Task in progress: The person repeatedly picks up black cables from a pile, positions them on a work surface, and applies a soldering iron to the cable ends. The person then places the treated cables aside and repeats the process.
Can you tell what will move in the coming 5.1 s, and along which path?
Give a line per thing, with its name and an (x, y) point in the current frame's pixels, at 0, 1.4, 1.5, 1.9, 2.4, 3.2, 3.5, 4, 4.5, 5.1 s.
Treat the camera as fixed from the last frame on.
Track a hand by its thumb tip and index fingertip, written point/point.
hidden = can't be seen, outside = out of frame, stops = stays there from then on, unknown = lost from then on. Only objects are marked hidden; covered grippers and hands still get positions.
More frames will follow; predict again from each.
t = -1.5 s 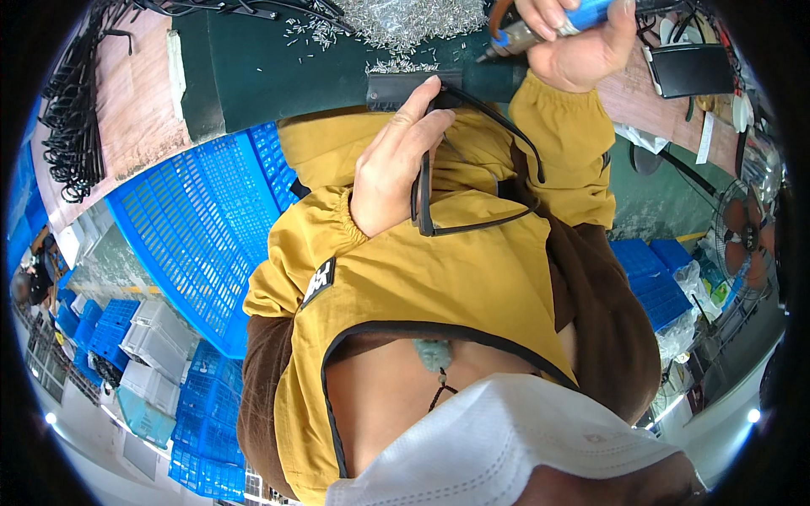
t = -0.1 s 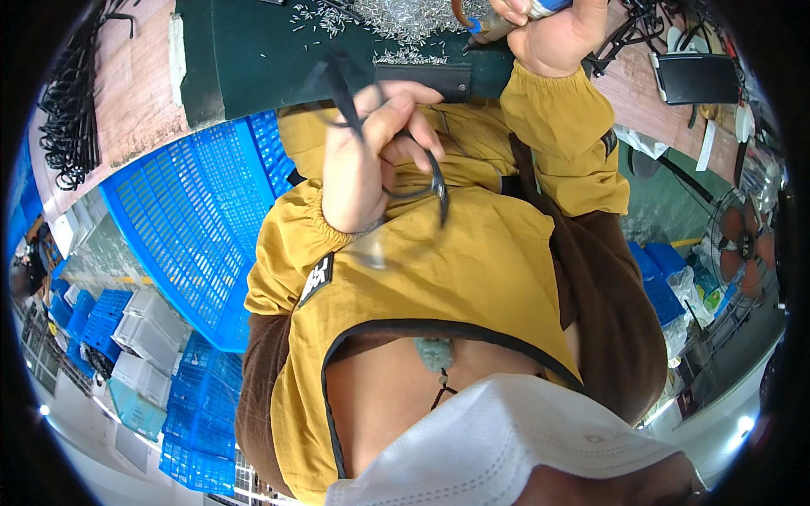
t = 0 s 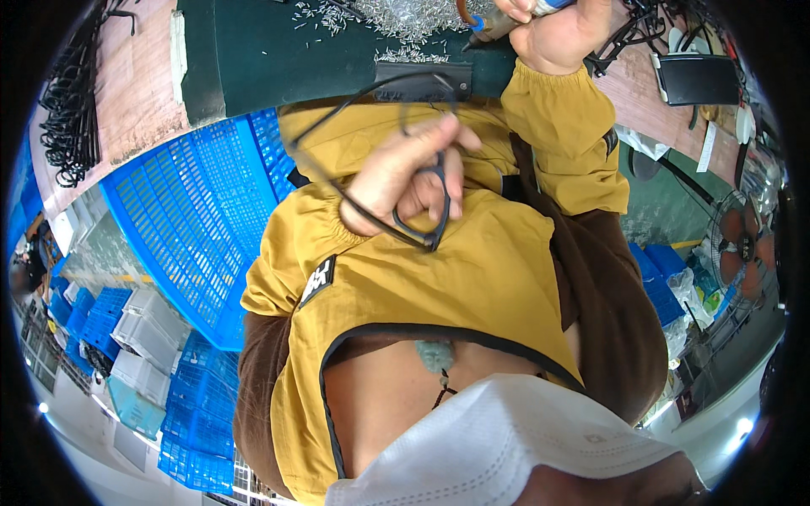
blue electric screwdriver: (552, 5) (502, 22) (501, 19) outside (637, 37) (636, 24) stops
black eyeglass frame: (433, 164) (422, 155) (420, 154) (258, 88) (229, 86) (184, 87) stops
black eyeglass frame: hidden hidden hidden hidden hidden (339, 74) (420, 145) (422, 145) (379, 130) (355, 92)
black eyeglass temple arm: hidden hidden hidden hidden hidden (629, 81) (522, 79) (490, 36) (351, 20) (390, 32)
left hand: (440, 116)/(467, 139) (442, 94)/(470, 115) (446, 99)/(471, 115) (241, 73)/(248, 56) unknown
right hand: outside (617, 61)/(558, 1) (615, 58)/(554, 9) (652, 16)/outside (580, 9)/outside (623, 83)/(616, 83) (495, 82)/(495, 74) (449, 61)/(450, 50) (396, 19)/outside (479, 49)/(481, 35)

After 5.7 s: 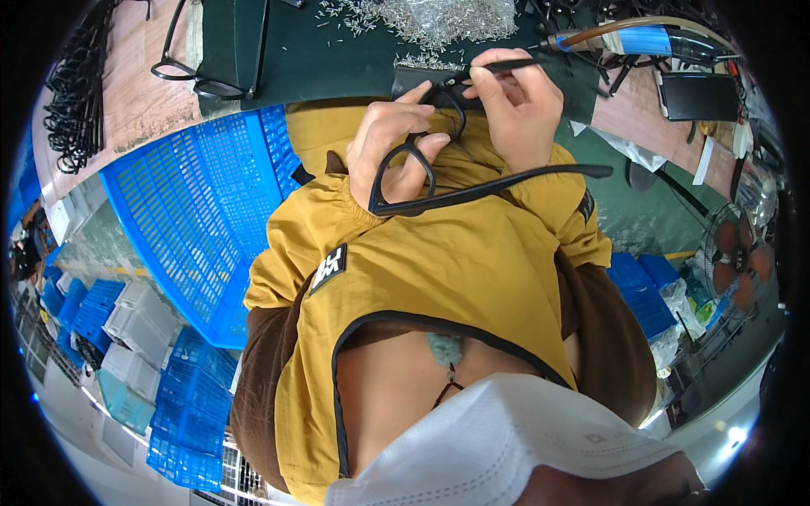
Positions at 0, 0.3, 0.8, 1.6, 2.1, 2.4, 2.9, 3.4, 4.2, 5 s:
blue electric screwdriver: (643, 40) (643, 40) (637, 42) (616, 31) (582, 29) (567, 28) (616, 36) (605, 69) (622, 37) (641, 29)
black eyeglass frame: (419, 139) (420, 142) (440, 159) (436, 156) (433, 158) (430, 158) (375, 111) (449, 156) (349, 150) (145, 152)
black eyeglass temple arm: (500, 186) (498, 220) (503, 233) (493, 233) (489, 231) (484, 232) (429, 128) (396, 57) (284, 27) (127, 90)
black eyeglass temple arm: (506, 66) (529, 112) (519, 126) (514, 125) (500, 115) (496, 114) (417, 135) (334, 166) (318, 229) (225, 128)
left hand: (445, 133)/(422, 116) (440, 129)/(444, 99) (443, 143)/(468, 120) (442, 139)/(464, 119) (442, 138)/(462, 119) (439, 137)/(459, 122) (399, 86)/(429, 85) (468, 111)/(474, 116) (332, 128)/(348, 93) (135, 118)/(138, 123)
right hand: (473, 69)/(475, 59) (490, 101)/(484, 84) (675, 35)/(658, 3) (661, 2)/outside (606, 13)/outside outside outside (643, 56)/outside (675, 38)/(645, 10) (653, 29)/outside

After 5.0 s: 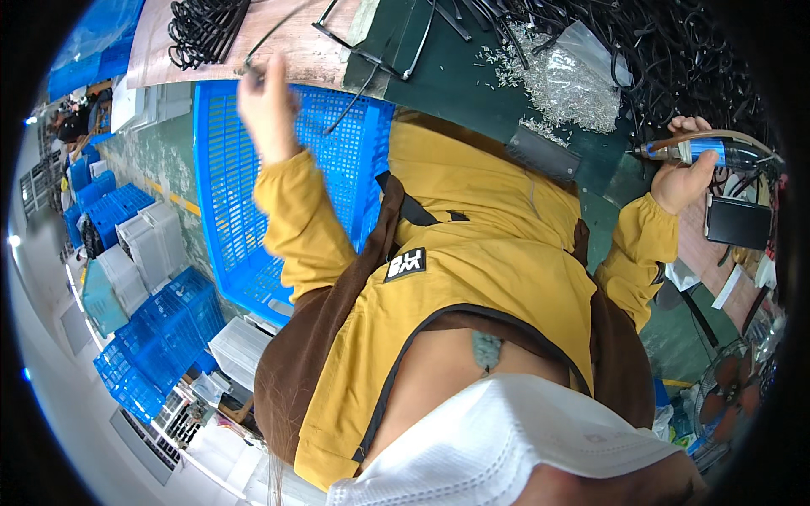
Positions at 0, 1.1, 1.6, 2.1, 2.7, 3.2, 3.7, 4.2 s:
black eyeglass frame: hidden hidden hidden hidden (520, 202) (516, 194) (480, 132) (508, 167)
black eyeglass temple arm: hidden (685, 178) (710, 254) (625, 166) (605, 144) (572, 107) (470, 43) (543, 157)
black eyeglass temple arm: hidden hidden hidden hidden hidden hidden (537, 62) (624, 155)
right hand: (715, 154)/(697, 117) (680, 159)/(685, 158) (691, 255)/(707, 242) (608, 161)/(608, 158) (578, 143)/(581, 134) (560, 140)/(560, 115) (569, 82)/(570, 64) (580, 147)/(586, 137)

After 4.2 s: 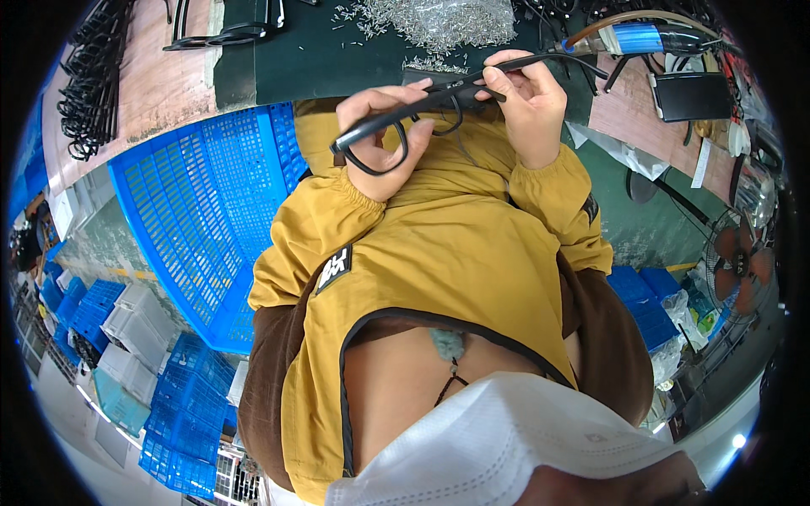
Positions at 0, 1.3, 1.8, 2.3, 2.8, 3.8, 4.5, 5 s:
blue electric screwdriver: (637, 39) (609, 36) (573, 37) (545, 25) (592, 28) (597, 32) (611, 41) (611, 41)
black eyeglass frame: (408, 120) (433, 156) (433, 159) (428, 157) (429, 158) (395, 93) (439, 152) (444, 156)
black eyeglass temple arm: (443, 95) (469, 168) (469, 168) (459, 165) (461, 165) (419, 70) (477, 97) (469, 52)
black eyeglass temple arm: (538, 61) (512, 124) (499, 114) (503, 127) (510, 130) (485, 129) (482, 192) (463, 162)
left hand: (431, 121)/(397, 100) (441, 137)/(464, 115) (444, 135)/(466, 115) (438, 127)/(459, 115) (437, 128)/(459, 115) (421, 48)/(437, 37) (438, 102)/(477, 148) (460, 109)/(472, 126)
right hand: (485, 70)/(488, 57) (662, 15)/outside (633, 24)/outside outside (645, 13)/outside (645, 17)/outside (463, 99)/(462, 88) (455, 71)/(456, 58)

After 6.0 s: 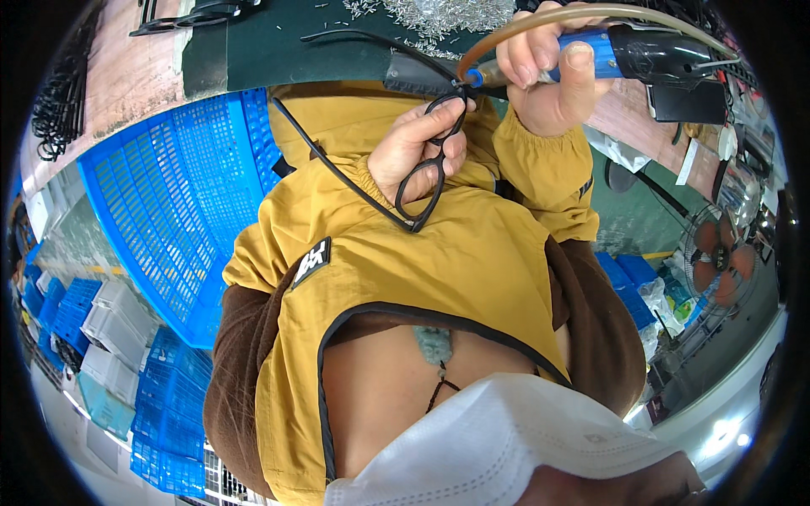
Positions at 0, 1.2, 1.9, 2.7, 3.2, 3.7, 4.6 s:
blue electric screwdriver: (592, 54) (634, 41) (641, 53) stops
black eyeglass frame: (434, 152) (142, 14) (151, 22) (161, 32) stops
black eyeglass frame: hidden hidden hidden (418, 144) (423, 145) (385, 106) (397, 109)
black eyeglass temple arm: hidden hidden hidden (515, 46) (497, 40) outside (459, 79)
left hand: (451, 98)/(475, 105) outside unknown
right hand: (581, 30)/outside (632, 28)/(622, 22) (605, 61)/(615, 65) (468, 48)/(468, 39) (452, 57)/(453, 48) outside (485, 62)/(491, 49)

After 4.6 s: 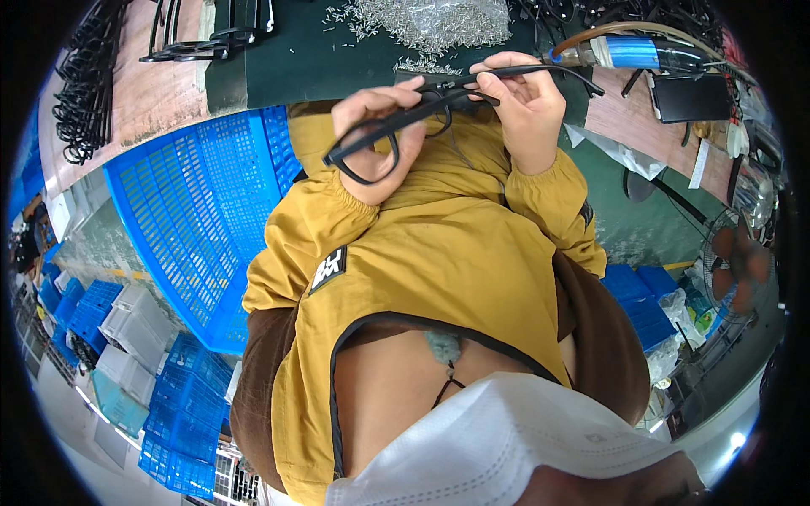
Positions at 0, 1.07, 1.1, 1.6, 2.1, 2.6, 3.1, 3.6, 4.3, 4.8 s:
blue electric screwdriver: (630, 52) (630, 52) (630, 52) (595, 29) (566, 40) (536, 32) (583, 29) (605, 50) (605, 50) (576, 59)
black eyeglass frame: (400, 124) (433, 160) (430, 158) (428, 161) (426, 161) (423, 163) (422, 157) (434, 157) (435, 157) (442, 163)
black eyeglass temple arm: (456, 94) (479, 180) (479, 179) (475, 182) (474, 182) (470, 182) (462, 170) (468, 98) (450, 58) (390, 65)
black eyeglass temple arm: (487, 96) (478, 103) (491, 109) (508, 126) (494, 120) (488, 120) (508, 135) (483, 188) (441, 166) (343, 175)
left hand: (424, 125)/(390, 97) (431, 133)/(459, 113) (431, 134)/(459, 113) (429, 135)/(454, 119) (431, 140)/(453, 121) (428, 134)/(452, 119) (432, 126)/(454, 115) (433, 107)/(468, 152) (450, 109)/(470, 121) (455, 111)/(478, 116)
right hand: (482, 75)/(488, 62) (502, 91)/(470, 74) (516, 89)/(492, 69) (640, 8)/outside (622, 19)/outside outside (634, 10)/outside (458, 95)/(446, 86) (541, 83)/(537, 70) (626, 47)/outside

